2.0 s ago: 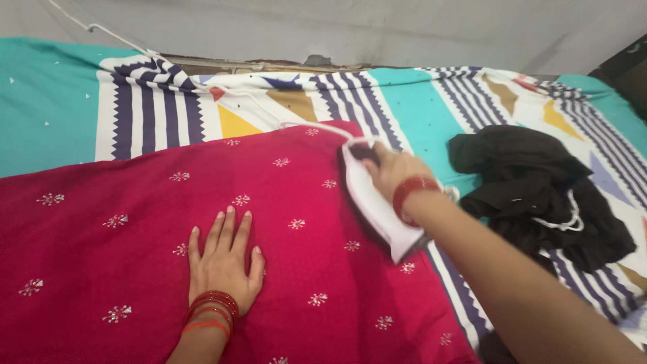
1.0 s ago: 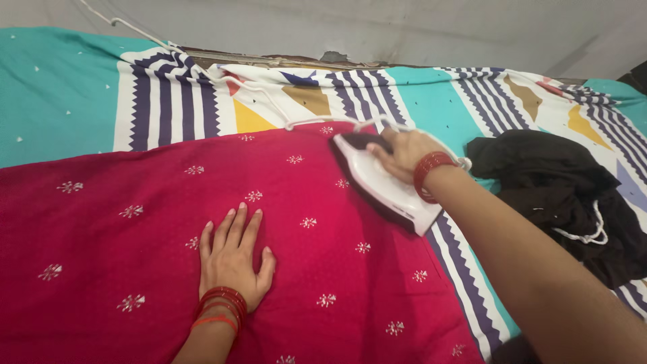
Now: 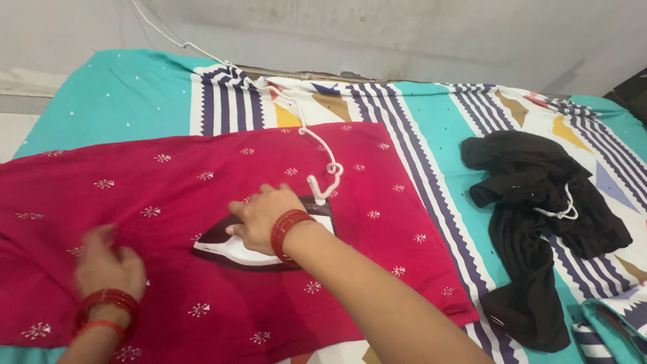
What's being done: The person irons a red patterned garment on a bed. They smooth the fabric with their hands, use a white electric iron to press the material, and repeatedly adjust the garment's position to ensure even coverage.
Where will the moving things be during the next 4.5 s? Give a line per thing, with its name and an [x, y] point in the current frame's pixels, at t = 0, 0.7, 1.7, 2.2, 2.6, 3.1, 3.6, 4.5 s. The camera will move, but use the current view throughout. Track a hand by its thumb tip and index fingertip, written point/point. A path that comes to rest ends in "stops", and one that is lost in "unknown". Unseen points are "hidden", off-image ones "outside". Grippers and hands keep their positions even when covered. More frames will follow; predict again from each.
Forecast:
white and dark electric iron: [265, 238] [385, 214] [372, 238] [361, 252] [229, 245] [389, 231] [216, 217] [245, 209]
red patterned garment: [217, 238] [232, 227] [224, 230] [213, 236] [233, 233] stops
left hand: [120, 248]/[106, 234] [332, 319]/[329, 295] [310, 335]/[311, 325] [320, 363]/[320, 347] outside/[301, 354] [153, 261]/[118, 238] [115, 258]/[88, 235] [170, 222]/[146, 191]
right hand: [231, 232]/[242, 217] [371, 210]/[366, 192] [350, 229]/[353, 206] [345, 249]/[349, 225] [183, 232]/[200, 216] [374, 207]/[384, 187] [200, 209]/[215, 187] [232, 207]/[248, 185]

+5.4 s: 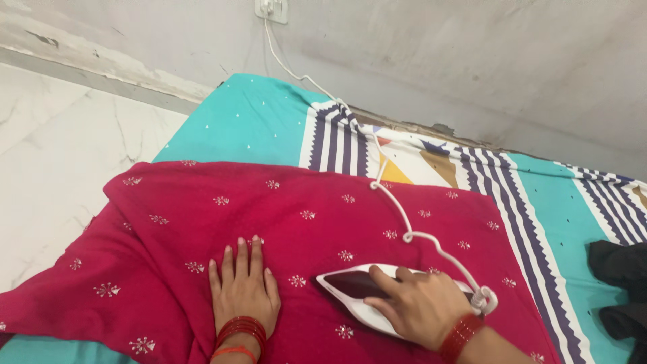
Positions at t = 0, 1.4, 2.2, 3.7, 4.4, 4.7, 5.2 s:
white and dark electric iron: [394, 298] [271, 77] [268, 86] stops
red patterned garment: [293, 268] [293, 268] [296, 256] [262, 216] stops
left hand: [266, 268]/[253, 233] [279, 244]/[270, 211] [280, 226]/[270, 184] [293, 344]/[305, 310] [283, 283]/[274, 276] [281, 308]/[284, 295] [290, 322]/[309, 308]
right hand: [368, 301]/[373, 268] [286, 103]/[298, 86] [384, 216]/[398, 180] [525, 285]/[531, 287] [513, 295]/[503, 290] [521, 305]/[515, 293] [529, 310]/[522, 304]

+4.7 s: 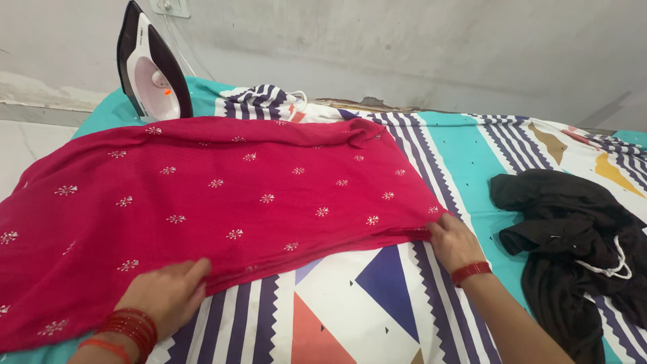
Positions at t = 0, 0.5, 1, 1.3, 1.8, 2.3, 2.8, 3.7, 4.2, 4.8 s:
white and dark electric iron: [152, 69] [152, 69] [152, 69] [152, 69] [152, 69] [152, 69] [152, 69] [152, 69] [152, 69] [167, 69]
red patterned garment: [202, 207] [207, 209] [209, 207] [216, 207] [224, 205] [227, 203] [229, 204] [222, 208] [204, 220] [217, 219]
left hand: [202, 283]/[203, 271] [214, 295]/[233, 278] [210, 308]/[227, 293] [257, 296]/[271, 277] [319, 268]/[322, 262] [316, 278]/[325, 267] [313, 277]/[319, 269] [271, 288]/[277, 271] [239, 300]/[240, 287] [248, 295]/[243, 287]
right hand: [434, 235]/[429, 226] [442, 237]/[436, 234] [442, 246]/[433, 235] [427, 229]/[424, 230] [360, 231]/[359, 229] [369, 240]/[365, 235] [395, 254]/[385, 243] [418, 250]/[410, 238] [323, 200]/[319, 191] [194, 92]/[206, 87]

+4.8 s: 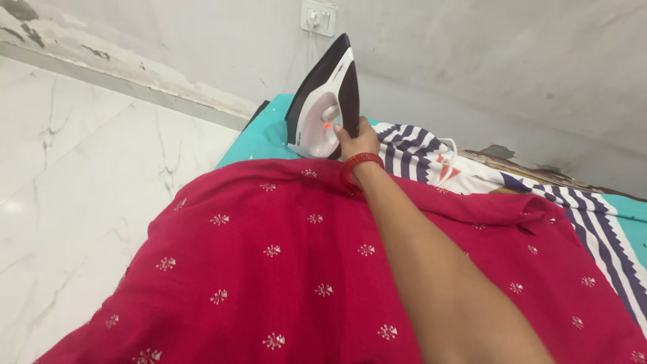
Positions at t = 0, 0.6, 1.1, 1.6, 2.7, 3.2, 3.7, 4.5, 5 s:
white and dark electric iron: [323, 103] [539, 276] outside outside outside outside outside outside outside
left hand: outside/[336, 360] outside outside outside outside outside/[265, 362] outside outside/[329, 350] [231, 362]/[233, 348]
right hand: [337, 128]/[346, 123] [578, 260]/[561, 245] outside/[645, 362] outside/[529, 342] outside/[509, 351] [510, 360]/[505, 325] [633, 344]/[622, 319] [534, 347]/[540, 324] [427, 349]/[430, 327]

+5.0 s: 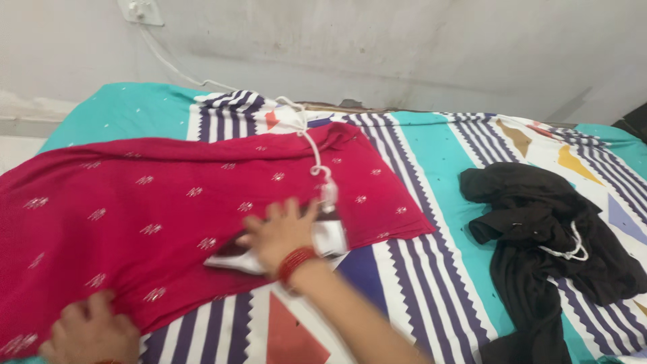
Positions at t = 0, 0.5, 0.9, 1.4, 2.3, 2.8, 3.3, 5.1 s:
white and dark electric iron: [278, 246] [351, 245] [236, 280] [375, 224] [307, 211] [357, 213] [206, 264] [147, 67]
left hand: [109, 324]/[107, 311] [90, 303]/[113, 301] [80, 295]/[106, 291] [133, 300]/[112, 288] [120, 306]/[94, 302] [121, 302]/[97, 297] [83, 299]/[79, 298] unknown
right hand: [245, 238]/[255, 226] [333, 238]/[341, 222] [197, 282]/[211, 260] [356, 208]/[364, 197] [288, 202]/[298, 186] [347, 212]/[354, 197] [185, 254]/[199, 232] [196, 66]/[198, 70]

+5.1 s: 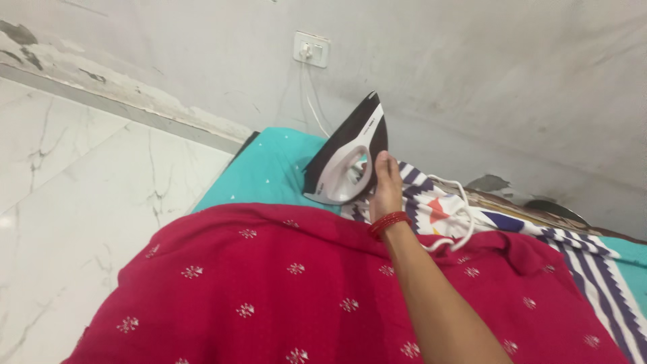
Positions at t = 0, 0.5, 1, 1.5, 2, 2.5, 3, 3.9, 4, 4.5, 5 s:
red patterned garment: [334, 293] [317, 298] [315, 298] [315, 298] [334, 309] outside [325, 327] [309, 304] [308, 313] [327, 330] [327, 313]
right hand: [384, 150]/[375, 147] [429, 246]/[429, 237] [439, 293]/[452, 266] outside outside outside [601, 330]/[597, 332] outside outside outside outside

